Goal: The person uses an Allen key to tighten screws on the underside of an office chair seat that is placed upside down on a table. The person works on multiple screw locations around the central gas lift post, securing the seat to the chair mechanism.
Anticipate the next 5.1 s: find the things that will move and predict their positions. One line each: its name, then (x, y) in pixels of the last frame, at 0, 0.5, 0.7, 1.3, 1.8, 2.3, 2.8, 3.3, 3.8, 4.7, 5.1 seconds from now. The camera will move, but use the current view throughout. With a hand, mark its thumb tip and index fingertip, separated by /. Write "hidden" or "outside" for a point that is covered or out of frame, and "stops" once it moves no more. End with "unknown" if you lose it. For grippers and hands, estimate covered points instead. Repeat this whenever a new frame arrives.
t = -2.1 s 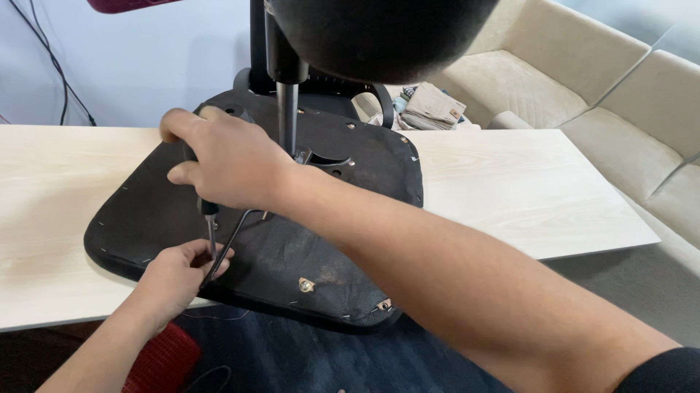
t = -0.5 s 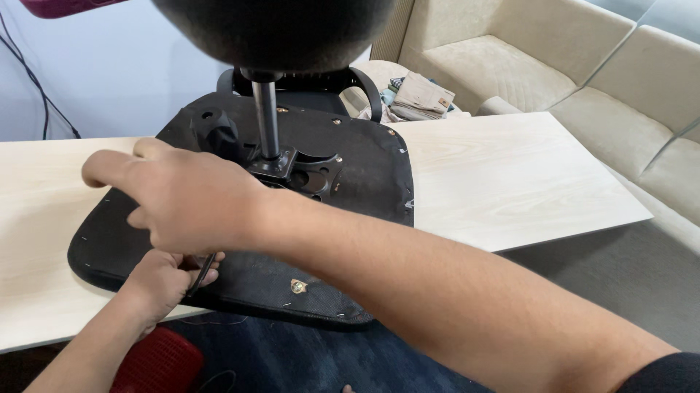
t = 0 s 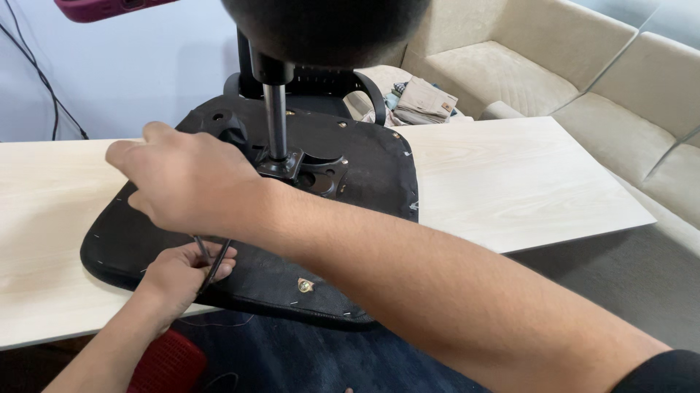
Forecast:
black-handled screwdriver: (198, 239) (208, 231) (205, 248) (193, 264) (173, 258) (161, 245) (161, 228) (185, 220) (194, 233) (200, 241) (199, 229)
left hand: (231, 264)/(233, 259) (228, 267)/(236, 258) (225, 265)/(236, 251) (225, 268)/(230, 252) (223, 271)/(234, 255) (226, 266)/(235, 255) (217, 267)/(231, 252) (211, 271)/(226, 251) (214, 278)/(229, 252) (216, 269)/(229, 260) (218, 273)/(231, 251)
right hand: (151, 196)/(137, 166) (202, 200)/(200, 178) (139, 218)/(164, 188) (228, 201)/(224, 189) (314, 146)/(313, 142) (229, 167)/(228, 168) (85, 208)/(102, 193) (137, 200)/(135, 164) (140, 190)/(125, 159) (140, 192)/(120, 147) (161, 186)/(137, 142)

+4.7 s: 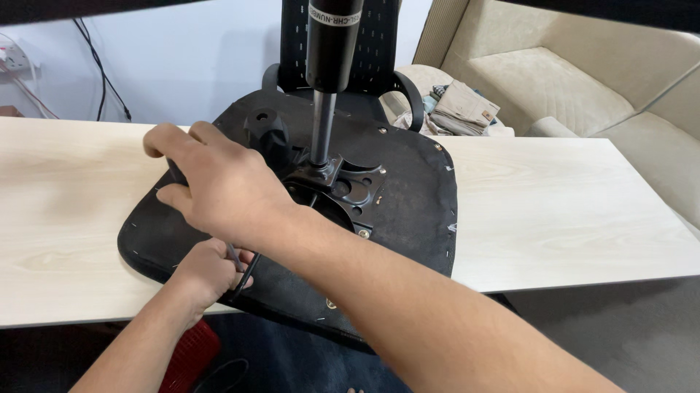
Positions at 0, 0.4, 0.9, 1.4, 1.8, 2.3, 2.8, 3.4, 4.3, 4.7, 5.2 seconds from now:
black-handled screwdriver: (230, 246) (230, 234) (233, 221) (237, 210) (233, 234) (231, 243) (241, 220) (237, 244) (238, 234) (238, 250) (241, 262)
left hand: (241, 272)/(254, 263) (243, 276)/(256, 254) (248, 286)/(256, 257) (247, 281)/(257, 255) (248, 281)/(253, 256) (262, 277)/(256, 254) (247, 289)/(257, 249) (261, 273)/(256, 251) (261, 273)/(254, 260) (260, 275)/(255, 258) (253, 233)/(242, 232)
right hand: (177, 196)/(161, 148) (198, 192)/(178, 145) (215, 189)/(205, 142) (218, 178)/(214, 147) (214, 193)/(198, 153) (207, 208)/(169, 163) (228, 199)/(210, 164) (213, 203)/(206, 165) (228, 201)/(220, 184) (207, 211)/(209, 186) (204, 215)/(218, 176)

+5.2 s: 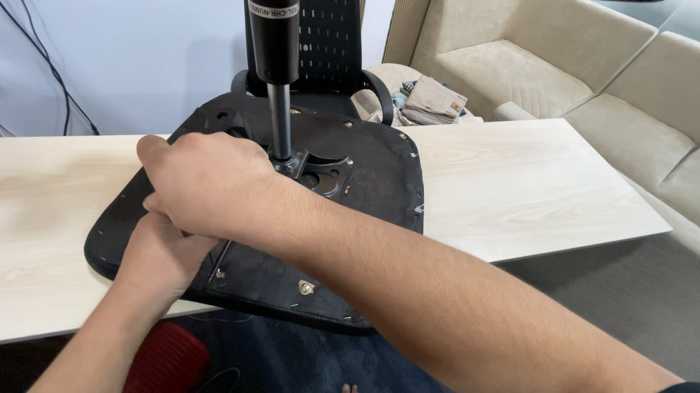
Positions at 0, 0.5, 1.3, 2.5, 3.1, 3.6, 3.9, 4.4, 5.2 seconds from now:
black-handled screwdriver: (209, 253) (194, 223) (180, 237) (180, 232) (175, 235) (182, 208) (182, 211) (177, 218) (184, 222)
left hand: (222, 226)/(212, 227) (222, 219)/(211, 209) (215, 223)/(200, 211) (217, 223)/(204, 216) (209, 226)/(197, 217) (216, 207)/(199, 201) (211, 212)/(206, 198) (204, 213)/(198, 202) (214, 219)/(199, 210)
right hand: (162, 206)/(176, 169) (188, 208)/(203, 185) (172, 209)/(166, 180) (178, 217)/(173, 179) (170, 217)/(169, 186) (167, 185)/(178, 156) (183, 196)/(179, 176) (177, 232)/(148, 182) (161, 196)/(181, 170)

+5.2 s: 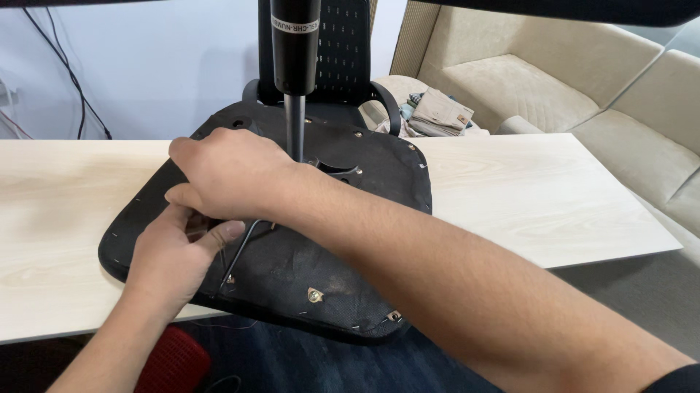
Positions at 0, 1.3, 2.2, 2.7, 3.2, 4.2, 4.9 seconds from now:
black-handled screwdriver: (206, 224) (223, 259) (221, 241) (217, 235) (213, 237) (213, 278) (220, 277)
left hand: (234, 221)/(219, 212) (231, 273)/(232, 266) (240, 274)/(238, 275) (237, 275)/(239, 274) (235, 277)/(239, 274) (239, 276)/(229, 287) (240, 278)/(228, 287)
right hand: (187, 198)/(206, 173) (195, 216)/(184, 171) (188, 204)/(190, 178) (180, 211)/(195, 183) (172, 215)/(169, 174) (177, 233)/(157, 197) (195, 220)/(158, 161)

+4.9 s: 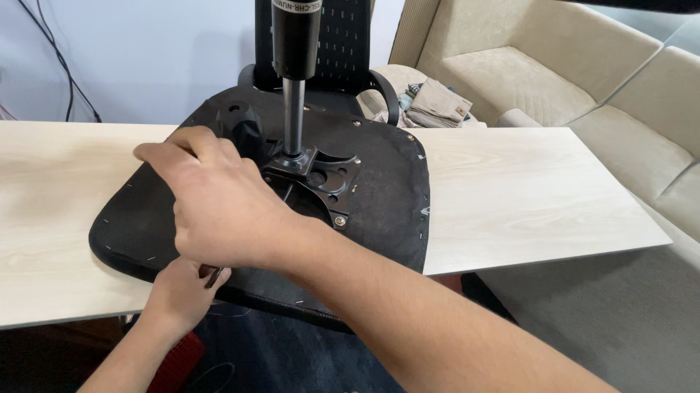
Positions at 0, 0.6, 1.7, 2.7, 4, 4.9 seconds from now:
black-handled screwdriver: (206, 267) (206, 254) (199, 230) (204, 222) (196, 195) (201, 201)
left hand: (227, 268)/(215, 278) (226, 268)/(227, 261) (228, 269)/(227, 258) (228, 269)/(227, 260) (227, 194)/(213, 189) (225, 204)/(230, 195)
right hand: (177, 208)/(137, 143) (159, 208)/(111, 162) (146, 186)/(152, 170) (174, 191)/(161, 158) (166, 169)/(187, 144) (204, 186)/(202, 159)

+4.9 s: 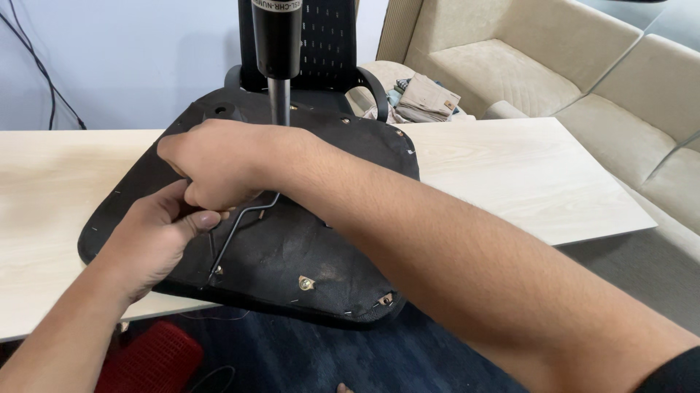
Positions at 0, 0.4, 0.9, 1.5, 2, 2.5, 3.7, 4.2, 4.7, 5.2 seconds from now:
black-handled screwdriver: (197, 207) (191, 226) (183, 224) (181, 225) (191, 223) (189, 222) (194, 215) (177, 228) (176, 231) (191, 221)
left hand: (221, 209)/(226, 201) (225, 224)/(222, 214) (215, 220)/(208, 211) (209, 228)/(206, 211) (230, 223)/(217, 217) (226, 218)/(213, 213) (212, 223)/(199, 215) (212, 223)/(203, 222) (221, 223)/(211, 222) (229, 222)/(220, 218)
right hand: (199, 192)/(196, 166) (181, 211)/(191, 185) (174, 209)/(177, 170) (205, 220)/(176, 178) (187, 199)/(203, 185) (175, 192)/(184, 172) (169, 191)/(183, 165) (154, 199)/(173, 179) (172, 203)/(180, 180) (183, 201)/(209, 186)

